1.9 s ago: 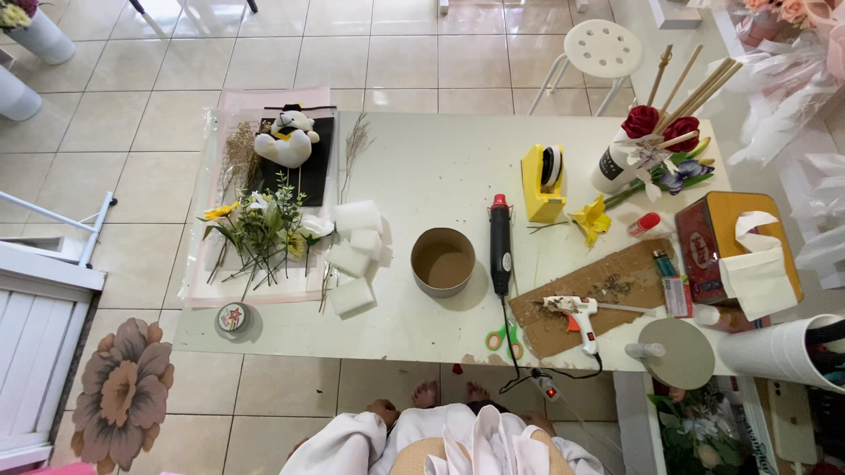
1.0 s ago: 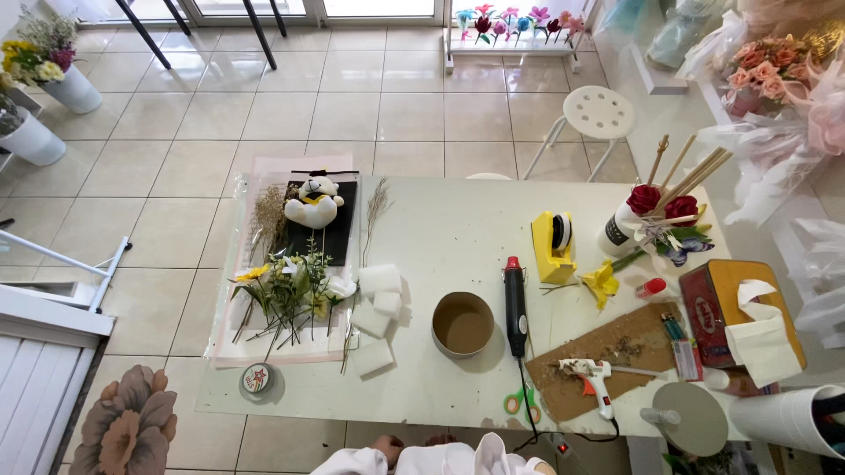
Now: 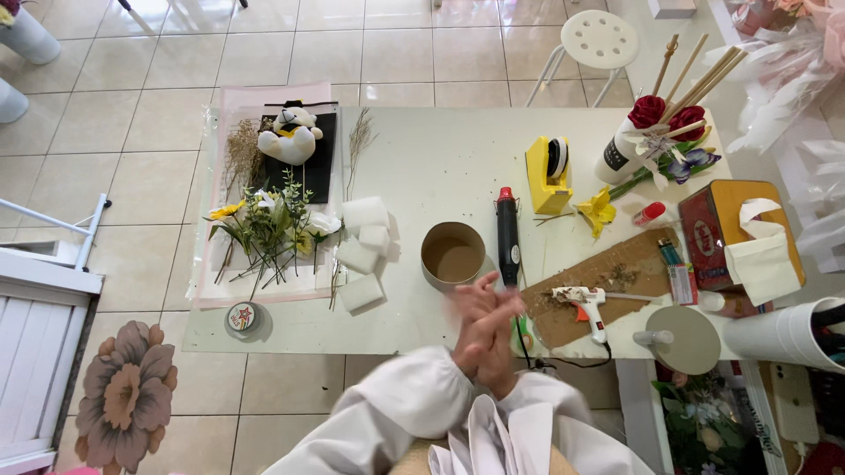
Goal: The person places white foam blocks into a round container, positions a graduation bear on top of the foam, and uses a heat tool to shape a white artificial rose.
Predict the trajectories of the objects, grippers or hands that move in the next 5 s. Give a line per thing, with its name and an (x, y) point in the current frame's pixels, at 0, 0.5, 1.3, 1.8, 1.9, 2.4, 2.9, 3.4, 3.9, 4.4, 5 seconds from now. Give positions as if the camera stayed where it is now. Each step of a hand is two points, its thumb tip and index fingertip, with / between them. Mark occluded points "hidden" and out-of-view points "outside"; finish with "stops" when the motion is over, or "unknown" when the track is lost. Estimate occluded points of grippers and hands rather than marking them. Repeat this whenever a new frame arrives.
large white foam block: (364, 212) (364, 212) (364, 212) (364, 212) (352, 183) (360, 162) (424, 188) (440, 233) stops
white foam block: (357, 256) (357, 256) (357, 256) (357, 256) (357, 256) (357, 256) (357, 256) (357, 256) (357, 256) (328, 226) (359, 218)
left hand: (459, 280)/(455, 263) (491, 327)/(497, 323) (418, 314)/(409, 332) (371, 238)/(361, 226) (374, 218)/(358, 202) (393, 203)/(367, 180) (448, 238)/(434, 201) (428, 262)/(422, 224) (427, 262)/(422, 224) (394, 255)/(387, 221) (392, 269)/(357, 225)
right hand: (533, 319)/(543, 301) (455, 327)/(445, 319) (483, 317)/(496, 340) (454, 313)/(456, 311) (450, 310)/(452, 306) (453, 304)/(454, 299) (442, 237)/(458, 198) (455, 259)/(456, 231) (460, 259)/(455, 238) (453, 262)/(454, 242) (443, 270)/(448, 253)

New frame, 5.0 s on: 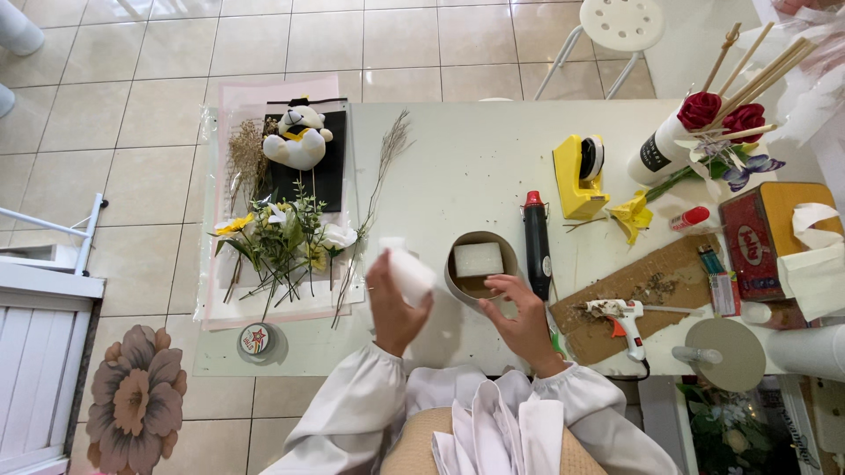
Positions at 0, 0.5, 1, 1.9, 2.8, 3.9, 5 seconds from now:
white foam block: (411, 273) (536, 261) (511, 268) (485, 289) (475, 284) stops
white foam block: hidden hidden hidden hidden hidden (421, 300) (504, 275)
left hand: (425, 296)/(386, 251) (473, 276)/(475, 241) (479, 271)/(477, 246) (479, 271)/(478, 248) (479, 270)/(478, 243) (430, 315)/(416, 299) (480, 290)/(484, 262)
right hand: (483, 299)/(488, 280) (532, 260)/(550, 234) (513, 271)/(538, 245) (486, 292)/(489, 278) (485, 288)/(485, 268) (483, 315)/(485, 306) (502, 280)/(500, 268)

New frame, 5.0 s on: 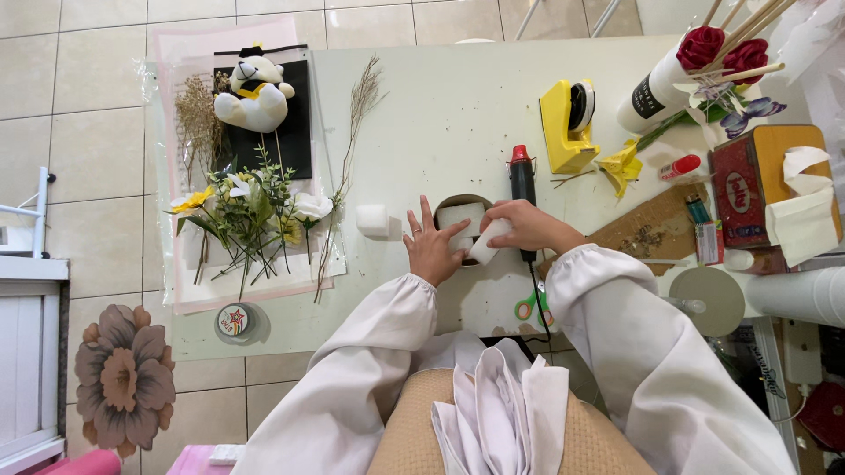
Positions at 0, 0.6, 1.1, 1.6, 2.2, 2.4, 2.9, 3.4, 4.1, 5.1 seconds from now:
round gray cardboard container: (463, 228) (465, 229) (466, 228) (465, 232) (465, 228) (464, 231) (459, 231) (459, 233) (473, 246) (466, 254)
white foam block: (490, 240) (488, 241) (488, 239) (484, 246) (477, 247) stops
left hand: (465, 255)/(468, 226) (466, 251)/(467, 221) (465, 252)/(466, 221) (465, 251)/(465, 222) (463, 250)/(466, 222) (462, 251)/(465, 224) (449, 232)/(449, 209) (409, 217)/(424, 203) (450, 247)/(436, 215) (470, 248)/(433, 220)
right hand: (487, 245)/(485, 233) (484, 256)/(481, 216) (494, 241)/(501, 224) (481, 252)/(494, 220) (481, 255)/(489, 211) (484, 243)/(490, 212) (473, 223)/(483, 216) (491, 217)/(485, 205) (504, 225)/(494, 209) (613, 248)/(617, 253)

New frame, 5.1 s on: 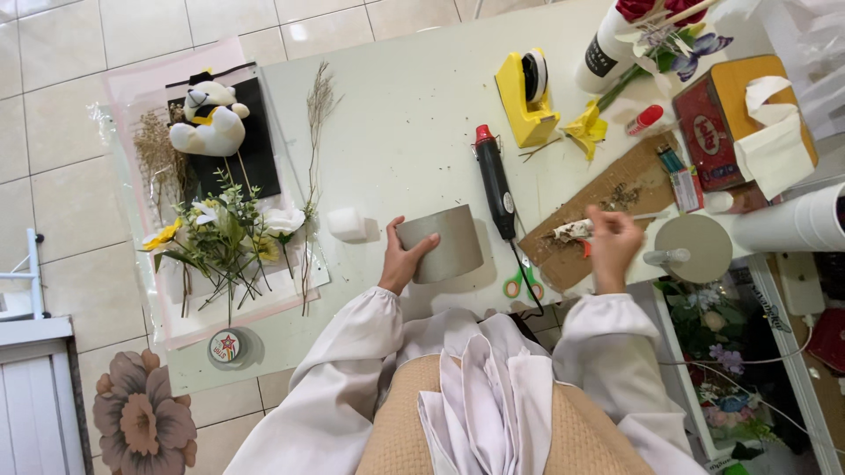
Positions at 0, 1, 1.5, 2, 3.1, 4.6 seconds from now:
round gray cardboard container: (441, 244) (420, 236) (391, 200) (370, 206) (419, 229) (422, 233)
round gray lid: (693, 248) (735, 238) (548, 227) (417, 236) (422, 261) (424, 266)
left hand: (443, 237)/(405, 216) (405, 231)/(380, 221) (370, 204)/(355, 205) (356, 206)/(326, 208) (428, 273)/(384, 206) (385, 235)/(383, 222)
right hand: (588, 213)/(593, 218) (755, 261)/(747, 264) (584, 255)/(592, 231) (439, 252)/(437, 256) (431, 269)/(444, 208) (448, 227)/(448, 204)

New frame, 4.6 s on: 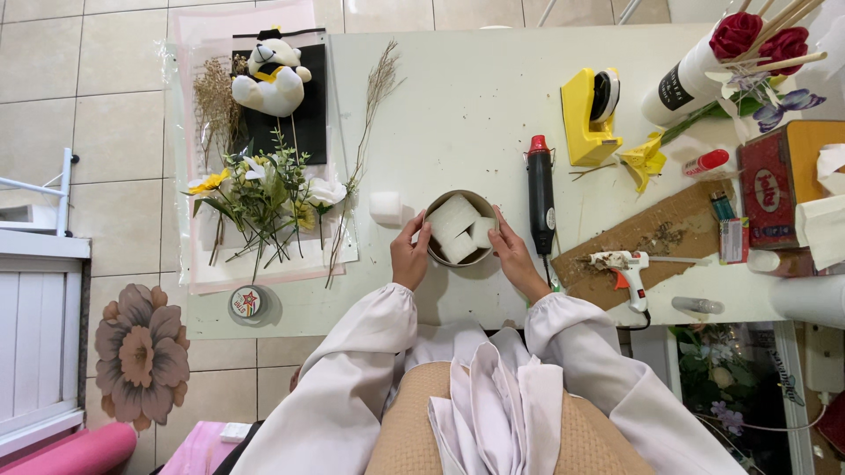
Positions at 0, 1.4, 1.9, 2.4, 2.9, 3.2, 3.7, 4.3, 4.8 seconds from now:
graduation teddy bear: (271, 77) (271, 77) (271, 77) (271, 77) (280, 76) (323, 27) (476, 77) (477, 130) (474, 157)
left hand: (426, 224)/(425, 210) (395, 196)/(389, 188) (284, 196)/(270, 195) (361, 126)/(338, 103) (312, 105)/(312, 90) (370, 95)/(374, 79) (487, 176)/(506, 160) (466, 186)/(476, 171) (447, 192)/(448, 196)
right hand: (491, 229)/(494, 205) (449, 233)/(461, 213) (453, 241)/(459, 221) (456, 243)/(459, 222) (457, 237)/(458, 218) (460, 228)/(460, 203) (487, 169)/(485, 154) (504, 161)/(492, 176) (483, 172)/(474, 183)

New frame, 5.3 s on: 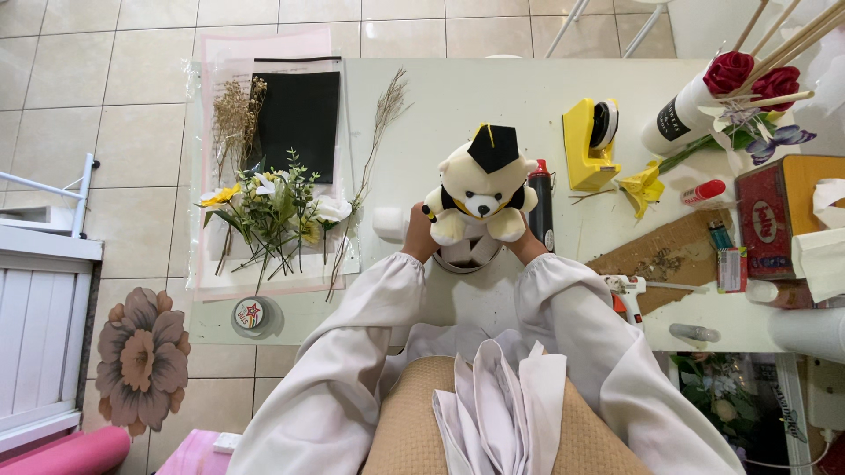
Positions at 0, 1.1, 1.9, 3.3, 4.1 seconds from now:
graduation teddy bear: (481, 190) (463, 172) (477, 181) (475, 195) (476, 196)
left hand: (446, 216)/(447, 220) (448, 211)/(444, 205) (453, 205)/(449, 196) (448, 215)/(444, 205) (371, 220)/(369, 219)
right hand: (480, 195)/(473, 201) (470, 197)/(466, 194) (476, 202)/(474, 193) (480, 216)/(479, 197) (538, 223)/(543, 221)

